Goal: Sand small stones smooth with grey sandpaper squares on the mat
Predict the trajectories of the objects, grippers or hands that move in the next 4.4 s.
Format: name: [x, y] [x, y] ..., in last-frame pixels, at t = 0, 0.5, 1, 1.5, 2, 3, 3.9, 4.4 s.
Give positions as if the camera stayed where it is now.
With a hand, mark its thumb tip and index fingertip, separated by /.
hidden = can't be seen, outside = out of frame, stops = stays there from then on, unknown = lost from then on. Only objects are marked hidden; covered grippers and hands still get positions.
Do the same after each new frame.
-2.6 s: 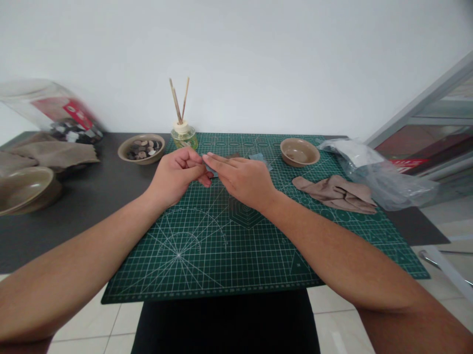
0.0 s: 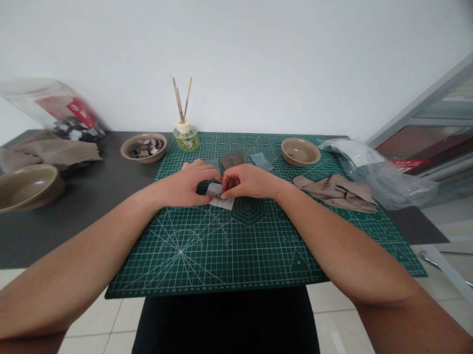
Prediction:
left hand: [211, 198]/[218, 188] [215, 207]/[218, 191] [214, 205]/[213, 193] stops
right hand: [221, 199]/[225, 194] [220, 198]/[225, 193] [222, 196]/[223, 195] [225, 201]/[226, 199] [216, 201]/[220, 201] [224, 200]/[226, 200] [219, 198]/[220, 200] [224, 204]/[224, 205]

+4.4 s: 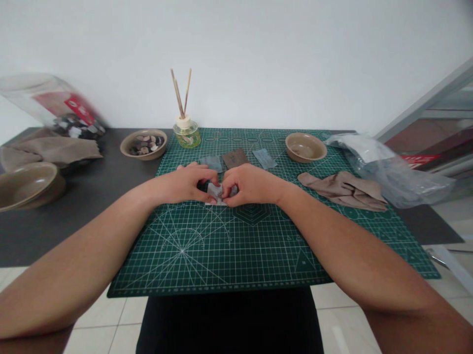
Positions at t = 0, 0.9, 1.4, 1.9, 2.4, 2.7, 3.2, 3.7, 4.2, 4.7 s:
right hand: [227, 202]/[226, 204] [226, 199]/[228, 200] [224, 201]/[225, 204] [220, 202]/[223, 206] [216, 201]/[220, 204] [225, 196]/[227, 199] [226, 200]/[226, 203] [216, 200]/[219, 204] [221, 195]/[223, 197] [224, 197]/[225, 198]

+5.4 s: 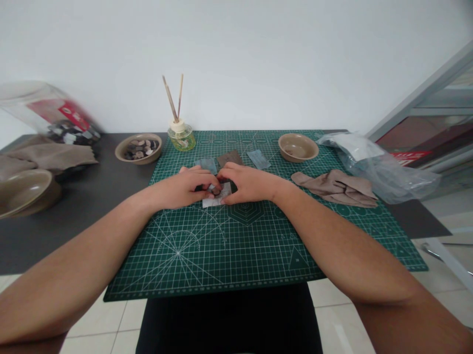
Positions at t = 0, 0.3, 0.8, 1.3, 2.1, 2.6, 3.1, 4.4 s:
grey sandpaper square: [217, 198] [216, 198] [216, 199] [212, 192] [219, 184] [225, 161] [209, 169] [211, 167]
small dark stone: [211, 188] [213, 186] [212, 175] [205, 162] [201, 164] [203, 160] [199, 164] [205, 160]
left hand: [212, 194]/[215, 196] [215, 193]/[211, 190] [214, 178]/[208, 177] [209, 167]/[200, 164] [202, 161]/[193, 156] [205, 164]/[197, 163] [206, 169]/[196, 170] [209, 166]/[199, 167]
right hand: [222, 203]/[218, 187] [223, 204]/[218, 188] [222, 208]/[218, 192] [218, 201]/[209, 182] [216, 194]/[216, 189] [222, 166]/[216, 164] [216, 173]/[190, 163] [218, 167]/[198, 153]

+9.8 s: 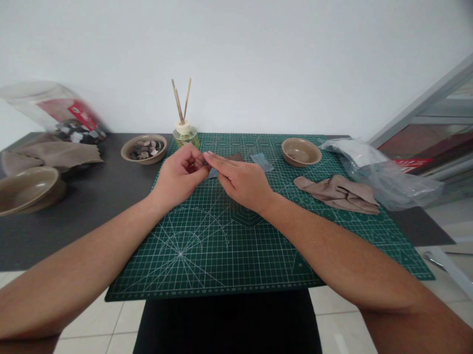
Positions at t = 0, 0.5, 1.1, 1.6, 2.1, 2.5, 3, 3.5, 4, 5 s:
grey sandpaper square: hidden hidden [211, 161] [212, 162] [212, 163] [227, 164] stops
right hand: [221, 171]/[199, 155] [221, 170]/[199, 154] [223, 167]/[201, 149] [224, 167]/[202, 151] [222, 168]/[202, 153] [227, 164]/[210, 154] [216, 170]/[208, 163] [213, 173]/[213, 168] [213, 173]/[214, 169] [212, 170]/[210, 167]

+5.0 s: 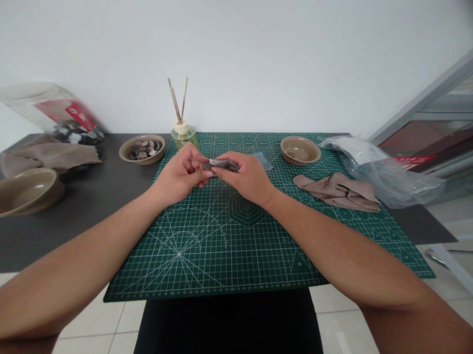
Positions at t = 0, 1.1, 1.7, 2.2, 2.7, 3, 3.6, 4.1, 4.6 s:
right hand: [210, 169]/[208, 166] [209, 169]/[207, 170] [208, 167]/[208, 169] [209, 169]/[208, 170] [209, 169]/[210, 172] [210, 170]/[207, 169] [209, 170]/[208, 171] [212, 165]/[212, 165] [217, 162]/[217, 164]

